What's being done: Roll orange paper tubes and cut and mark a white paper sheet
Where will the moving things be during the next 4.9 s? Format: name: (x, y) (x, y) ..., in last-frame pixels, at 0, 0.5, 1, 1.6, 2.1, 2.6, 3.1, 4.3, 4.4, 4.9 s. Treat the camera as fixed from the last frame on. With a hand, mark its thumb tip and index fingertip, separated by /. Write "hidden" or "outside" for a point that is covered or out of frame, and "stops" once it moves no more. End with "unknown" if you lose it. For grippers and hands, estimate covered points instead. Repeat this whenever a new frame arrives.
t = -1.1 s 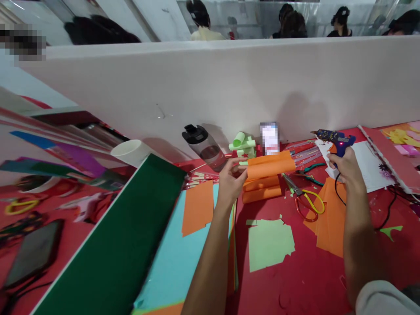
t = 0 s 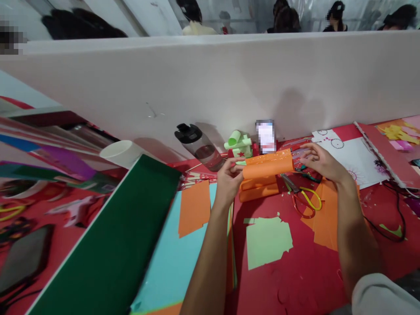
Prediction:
orange paper tube: (267, 165) (272, 165) (274, 163) (277, 168) (279, 173) (278, 174) (276, 174) (269, 171) stops
left hand: (252, 171)/(244, 161) (253, 171)/(246, 162) (254, 170)/(246, 161) (255, 170)/(248, 161) (259, 172)/(252, 162) (260, 172)/(252, 162) (258, 172)/(251, 162) (262, 179)/(261, 175) stops
right hand: (300, 160)/(300, 150) (297, 163)/(294, 162) (295, 159)/(299, 158) (288, 172)/(286, 142) (287, 174)/(280, 147) (285, 181)/(272, 163) (284, 182)/(273, 168) (287, 166)/(279, 154) (293, 159)/(284, 150) (287, 162)/(279, 157)

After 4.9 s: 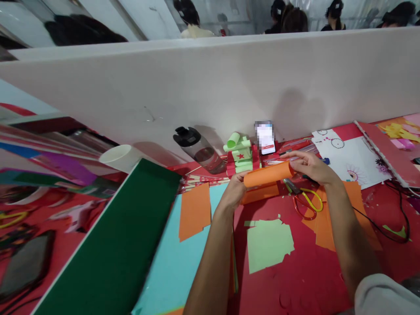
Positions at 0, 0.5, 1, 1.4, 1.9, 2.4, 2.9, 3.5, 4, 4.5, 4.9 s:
orange paper tube: (268, 174) (279, 170) (286, 172) (290, 173) (279, 177) (272, 176) (275, 172) (272, 167) (270, 159) (268, 162) (272, 166)
left hand: (261, 182)/(261, 176) (261, 174)/(262, 182) (261, 177)/(271, 172) (268, 182)/(279, 173) (269, 185)/(275, 179) (264, 181)/(268, 170) (253, 185)/(272, 174) (257, 176)/(262, 164) (254, 164)/(251, 159) (259, 168)/(254, 161) (262, 169)/(262, 165)
right hand: (287, 164)/(279, 158) (292, 169)/(287, 163) (293, 167)/(294, 163) (294, 168)/(296, 165) (292, 171)/(288, 168) (291, 162)/(285, 156) (294, 155)/(294, 153) (288, 156)/(288, 151) (286, 155)/(285, 147) (283, 159)/(282, 148) (277, 165)/(278, 153)

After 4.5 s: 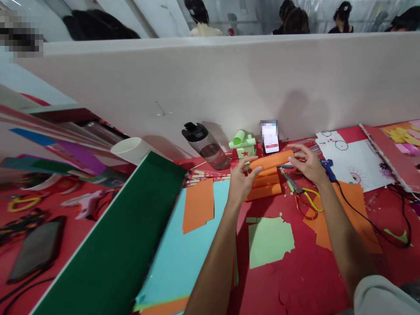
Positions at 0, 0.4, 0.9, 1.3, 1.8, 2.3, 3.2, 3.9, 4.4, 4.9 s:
orange paper tube: (272, 161) (276, 165) (272, 165) (271, 165) (273, 165) (265, 190) (262, 204) (265, 203) (270, 198) (270, 188)
left hand: (263, 166)/(259, 159) (266, 167)/(266, 163) (271, 168)/(263, 161) (264, 166)/(258, 161) (266, 170)/(263, 162) (252, 196)/(247, 190) (241, 212)/(239, 202) (240, 210)/(235, 202) (255, 210)/(245, 205) (274, 180)/(274, 181)
right hand: (287, 158)/(286, 148) (280, 164)/(282, 152) (273, 166)/(275, 156) (283, 161)/(280, 154) (284, 164)/(283, 152) (280, 191)/(277, 187) (284, 205)/(285, 196) (287, 198)/(290, 189) (284, 192)/(287, 182) (273, 181)/(279, 175)

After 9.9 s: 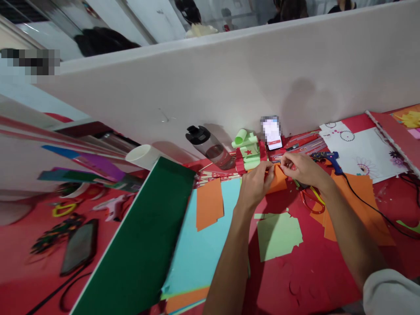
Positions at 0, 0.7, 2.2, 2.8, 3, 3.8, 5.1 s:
orange paper tube: (277, 179) (276, 180) (281, 193) (282, 190) (282, 191) (269, 198) (273, 198)
left hand: (271, 169)/(273, 168) (273, 170)/(275, 172) (281, 207)/(282, 190) (275, 200)/(280, 191) (277, 200)/(279, 192) (251, 205)/(256, 197) (259, 201)/(254, 194)
right hand: (282, 168)/(284, 169) (280, 169)/(275, 169) (292, 190)/(291, 193) (302, 186)/(296, 192) (301, 184)/(298, 191) (293, 185)/(290, 189) (288, 199)/(286, 181)

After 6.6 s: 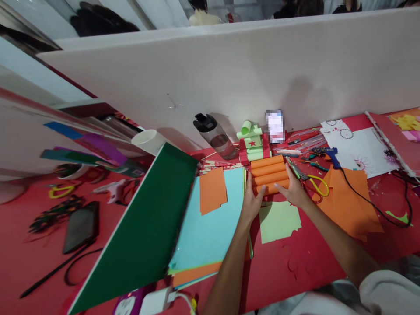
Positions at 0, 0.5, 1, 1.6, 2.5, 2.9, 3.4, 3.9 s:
white paper sheet with drawings: (357, 149) (357, 149) (357, 149) (357, 149) (363, 146) (364, 143) (361, 142) (354, 138)
right hand: (275, 185)/(285, 162) (277, 185)/(287, 161) (280, 191)/(281, 168) (333, 144)/(330, 138) (326, 142)/(327, 134) (330, 132)/(329, 124) (319, 136)/(320, 120) (319, 129)/(315, 111)

